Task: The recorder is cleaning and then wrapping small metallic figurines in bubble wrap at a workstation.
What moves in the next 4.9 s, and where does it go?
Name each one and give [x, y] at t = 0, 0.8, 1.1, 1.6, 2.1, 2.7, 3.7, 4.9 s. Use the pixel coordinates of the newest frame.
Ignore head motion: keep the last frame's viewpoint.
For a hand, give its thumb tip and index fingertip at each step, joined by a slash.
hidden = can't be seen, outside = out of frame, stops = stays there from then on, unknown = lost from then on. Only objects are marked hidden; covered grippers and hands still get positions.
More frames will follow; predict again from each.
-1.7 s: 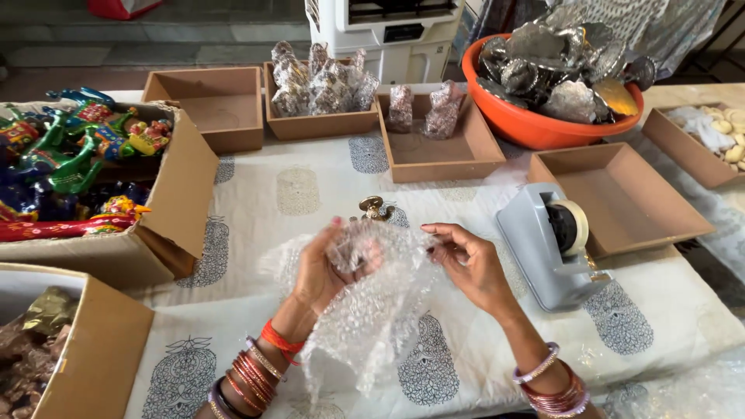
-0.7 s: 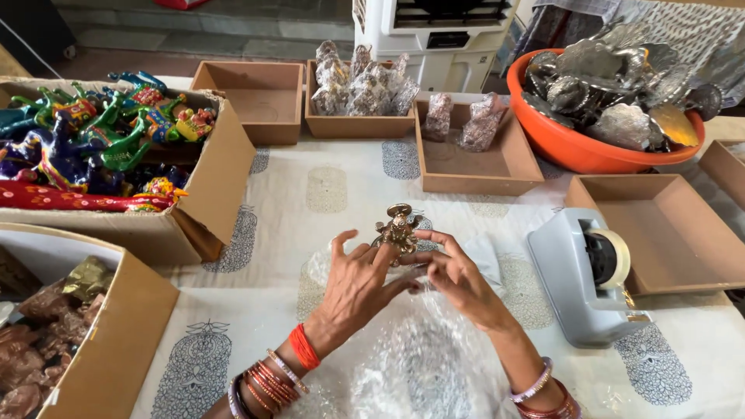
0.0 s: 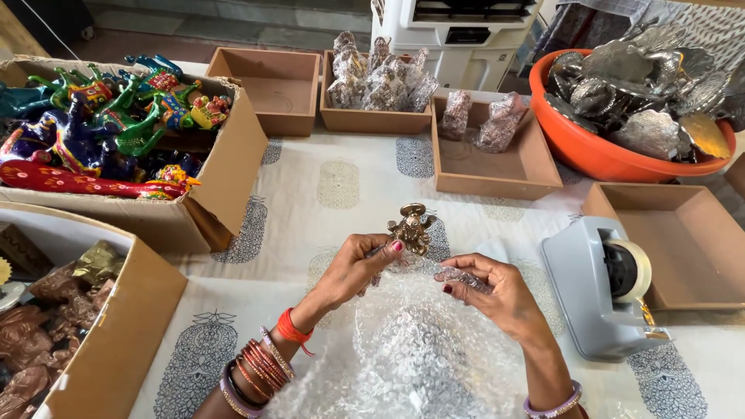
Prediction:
clear bubble wrap sheet: [407, 338] [377, 297] [378, 292] [367, 266] [367, 276] [380, 282] [372, 289] [375, 290]
left hand: [400, 246]/[402, 266] [409, 327]/[430, 305] [400, 264]/[423, 271] [399, 265]/[406, 245] [402, 270]/[414, 268] [403, 274]/[415, 277] [396, 266]/[404, 267] [391, 284]/[398, 282]
right hand: [449, 287]/[444, 266] [448, 287]/[447, 284] [442, 289]/[434, 286] [454, 284]/[448, 270] [443, 284]/[425, 271] [437, 291]/[423, 281] [433, 284]/[426, 279] outside

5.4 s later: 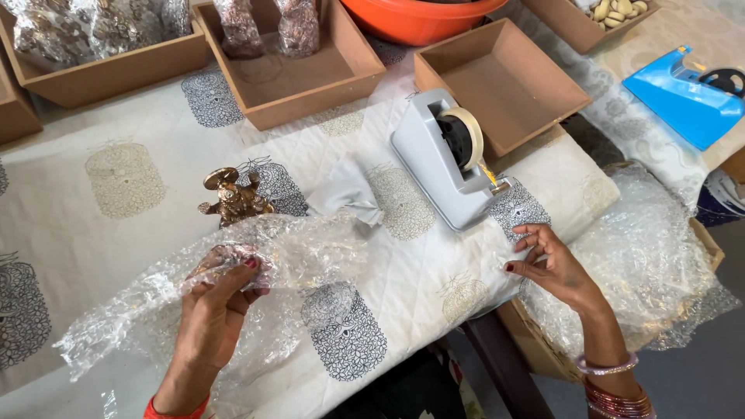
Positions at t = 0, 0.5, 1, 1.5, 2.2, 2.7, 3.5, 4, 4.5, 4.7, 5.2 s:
clear bubble wrap sheet: [233, 291] [232, 299] [193, 313] [172, 329] [199, 322] [176, 328] [171, 342] [194, 345] [208, 343] stops
left hand: [241, 271]/[252, 264] [232, 271]/[240, 261] [192, 262]/[206, 258] [180, 279]/[218, 262] [214, 265]/[235, 252] [208, 264]/[227, 252] [250, 278]/[248, 258] [240, 272]/[246, 264] [210, 264]/[225, 263] [211, 264]/[228, 263] [247, 276]/[247, 273]
right hand: [508, 268]/[514, 236] [473, 253]/[465, 239] [257, 279]/[236, 252] [246, 253]/[226, 261] [274, 241]/[264, 245] [253, 281]/[227, 280] [250, 272]/[242, 262] [259, 259]/[261, 257] [247, 281]/[241, 271] [251, 270]/[251, 265] [259, 261]/[262, 258]

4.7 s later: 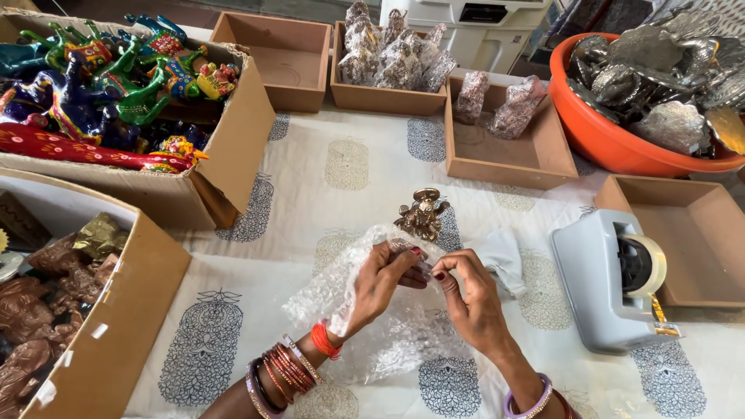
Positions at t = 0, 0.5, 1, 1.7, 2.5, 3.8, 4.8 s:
clear bubble wrap sheet: [375, 305] [378, 303] [377, 308] [392, 305] [389, 295] [390, 313] [396, 316]
left hand: [411, 252]/[416, 259] [430, 276]/[428, 274] [427, 269]/[432, 272] [419, 262]/[416, 264] [414, 269]/[416, 269] [421, 258]/[420, 263] [436, 282]/[438, 265]
right hand: [438, 273]/[439, 269] [446, 271]/[445, 270] [459, 263]/[453, 262] [556, 294]/[537, 279] [637, 418]/[667, 410] [442, 290]/[437, 267] [462, 261]/[457, 249]

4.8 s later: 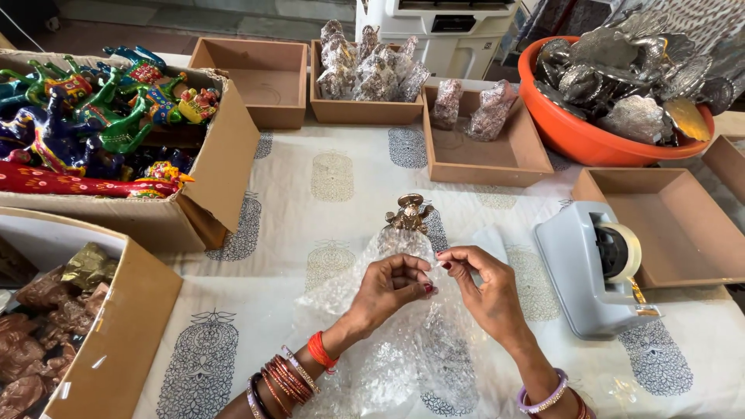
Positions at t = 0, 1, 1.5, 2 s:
clear bubble wrap sheet: [390, 326] [391, 325] [404, 331] [410, 336]
left hand: [425, 288]/[427, 272] [403, 281]/[409, 274] [409, 277]/[414, 268] [425, 289]/[429, 260]
right hand: [448, 266]/[443, 255] [637, 360]/[637, 350] [621, 392]/[656, 363] [652, 361]/[650, 351]

